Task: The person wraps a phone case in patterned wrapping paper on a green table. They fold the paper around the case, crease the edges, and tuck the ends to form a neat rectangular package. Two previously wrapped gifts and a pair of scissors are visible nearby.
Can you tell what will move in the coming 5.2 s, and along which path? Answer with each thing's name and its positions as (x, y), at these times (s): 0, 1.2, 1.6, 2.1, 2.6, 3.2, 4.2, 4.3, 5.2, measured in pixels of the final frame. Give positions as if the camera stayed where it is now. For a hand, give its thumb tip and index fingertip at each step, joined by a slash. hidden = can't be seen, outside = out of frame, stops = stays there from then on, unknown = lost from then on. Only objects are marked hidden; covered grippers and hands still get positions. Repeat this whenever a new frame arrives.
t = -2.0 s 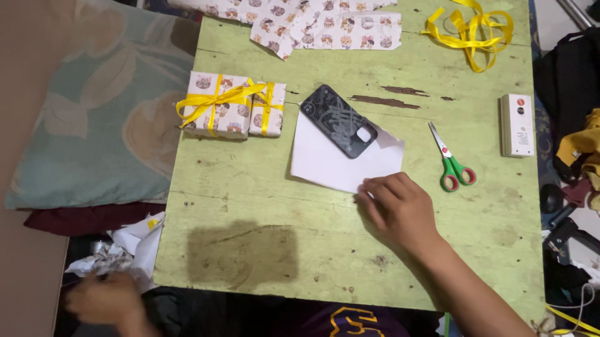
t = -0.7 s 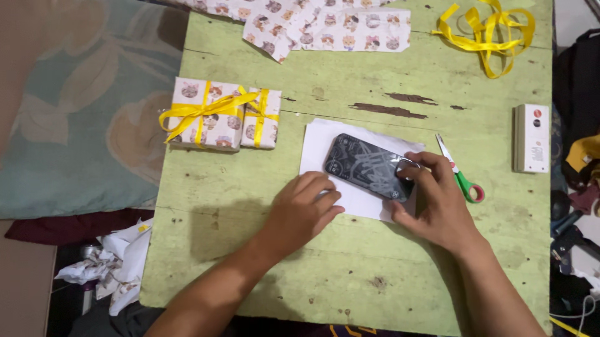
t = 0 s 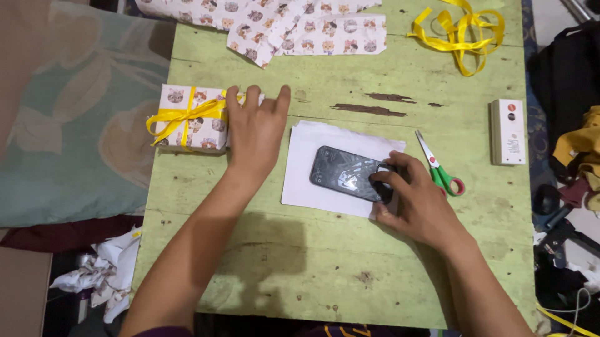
black patterned phone case: (352, 174) (349, 174) (347, 176) (358, 162) (353, 169) (375, 160) (373, 162) (376, 169) (368, 185)
small sheet of cat-print wrapping paper with white back: (342, 171) (345, 172) (343, 176) (352, 169) (355, 169) (352, 171) (375, 200) (374, 200) (368, 188)
left hand: (273, 116)/(283, 88) (89, 293)/(88, 294) (69, 297)/(48, 287) (327, 195)/(320, 165) (322, 199)/(316, 172) (328, 209)/(318, 172) (353, 231)/(351, 196) (351, 234)/(345, 195) (344, 225)/(339, 172)
right hand: (377, 209)/(375, 178) (372, 207)/(372, 179) (375, 205)/(368, 178) (365, 190)/(383, 161) (354, 218)/(358, 180) (356, 201)/(374, 167) (374, 209)/(378, 178) (371, 215)/(378, 187) (367, 237)/(369, 192)

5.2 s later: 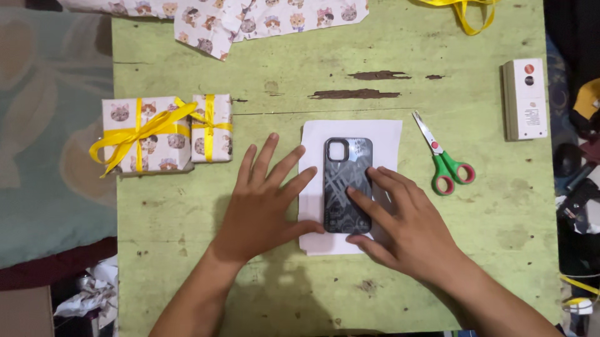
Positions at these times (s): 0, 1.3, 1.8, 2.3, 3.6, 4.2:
black patterned phone case: (348, 185) (345, 190) (344, 191) (344, 189) (349, 205) (346, 211)
small sheet of cat-print wrapping paper with white back: (349, 186) (344, 186) (344, 187) (343, 187) (345, 204) (344, 209)
left hand: (324, 231)/(313, 171) (320, 229)/(323, 174) (318, 234)/(303, 156) (318, 233)/(302, 153) (322, 207)/(315, 164) (331, 220)/(319, 168)
right hand: (351, 241)/(350, 192) (351, 235)/(355, 197) (346, 236)/(346, 200) (346, 234)/(345, 196) (369, 203)/(369, 179) (354, 212)/(378, 172)

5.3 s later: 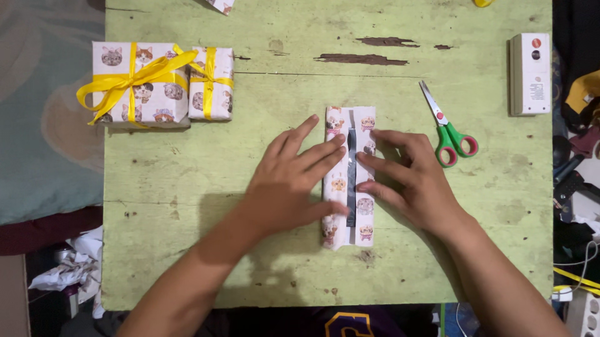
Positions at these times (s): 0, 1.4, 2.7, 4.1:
black patterned phone case: (352, 178) (347, 171) (345, 175) (349, 197)
small sheet of cat-print wrapping paper with white back: (349, 177) (346, 170) (344, 175) (348, 195)
left hand: (347, 211)/(340, 150) (340, 197)/(331, 153) (338, 171)/(322, 121) (342, 193)/(324, 131)
right hand: (362, 193)/(360, 157) (368, 197)/(353, 156) (352, 177)/(384, 99) (352, 203)/(393, 128)

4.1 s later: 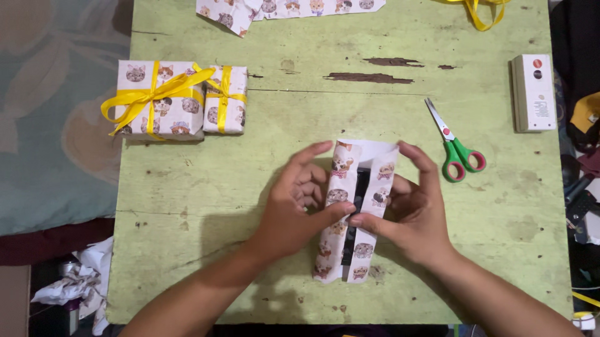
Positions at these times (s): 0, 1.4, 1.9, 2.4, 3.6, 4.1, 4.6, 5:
black patterned phone case: (355, 213) (361, 233) (358, 240) (360, 238) (364, 229) (362, 238) (362, 246) (358, 235)
small sheet of cat-print wrapping paper with white back: (354, 212) (360, 226) (359, 230) (360, 225) (363, 222) (364, 229) (361, 236) (357, 228)
left hand: (349, 209)/(332, 151) (342, 213)/(335, 185) (344, 216)/(345, 190) (336, 227)/(357, 212) (348, 217)/(357, 203) (351, 221)/(355, 186) (350, 221)/(352, 195) (349, 205)/(345, 174)
right hand: (358, 220)/(395, 149) (391, 205)/(414, 181) (389, 215)/(393, 196) (394, 214)/(389, 199) (396, 203)/(392, 189) (393, 208)/(396, 186) (389, 213)/(387, 193) (386, 204)/(390, 181)

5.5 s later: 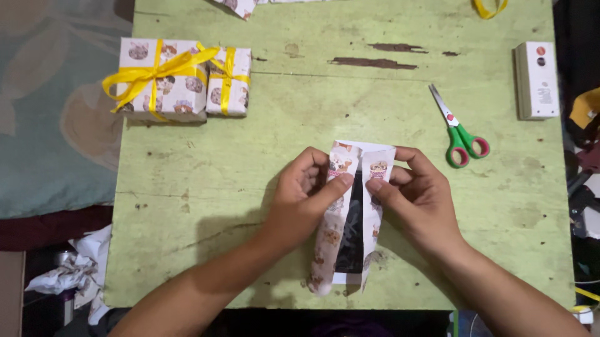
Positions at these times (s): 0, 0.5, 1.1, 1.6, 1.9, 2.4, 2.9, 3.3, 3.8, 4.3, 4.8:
black patterned phone case: (352, 225) (352, 241) (388, 185) (353, 178) (331, 127) (359, 177) (359, 178) (357, 187) (344, 194) (346, 194) (351, 188)
small sheet of cat-print wrapping paper with white back: (352, 216) (353, 227) (388, 171) (353, 171) (329, 131) (360, 175) (361, 175) (358, 187) (345, 197) (346, 197) (351, 191)
left hand: (347, 180)/(338, 176) (357, 196)/(351, 162) (334, 236)/(342, 131) (368, 212)/(368, 181) (318, 151)/(320, 137) (343, 189)/(341, 145) (346, 189)/(349, 161) (348, 197)/(328, 131) (341, 206)/(328, 168) (331, 213)/(332, 166) (338, 208)/(334, 162)
right hand: (376, 184)/(377, 158) (371, 203)/(382, 137) (458, 149)/(470, 141) (417, 150)/(423, 143) (366, 199)/(402, 123) (373, 187)/(402, 116) (388, 176)/(381, 160) (385, 182)/(407, 130) (360, 191)/(370, 149) (365, 216)/(364, 172) (360, 210)/(358, 167)

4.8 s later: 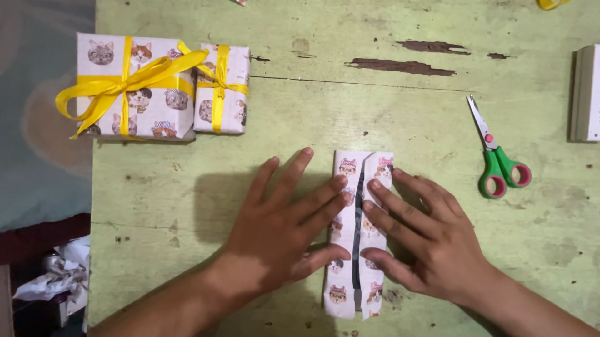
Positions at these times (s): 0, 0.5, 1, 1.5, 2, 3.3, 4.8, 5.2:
black patterned phone case: (358, 229) (358, 236) (351, 234) (358, 227) (365, 238) (365, 261) (370, 272) (366, 261)
small sheet of cat-print wrapping paper with white back: (358, 233) (357, 241) (350, 236) (356, 228) (366, 236) (366, 255) (370, 260) (365, 249)
left hand: (343, 253)/(340, 199) (340, 218)/(347, 185) (350, 207)/(323, 162) (357, 210)/(326, 151) (372, 226)/(359, 201) (374, 260)/(364, 215) (378, 260)/(390, 237) (372, 254)/(384, 227)
right hand: (368, 252)/(368, 205) (376, 221)/(388, 174) (365, 213)/(387, 178) (382, 195)/(385, 181) (385, 205)/(415, 186) (395, 223)/(433, 169) (410, 200)/(392, 190) (403, 214)/(427, 137)

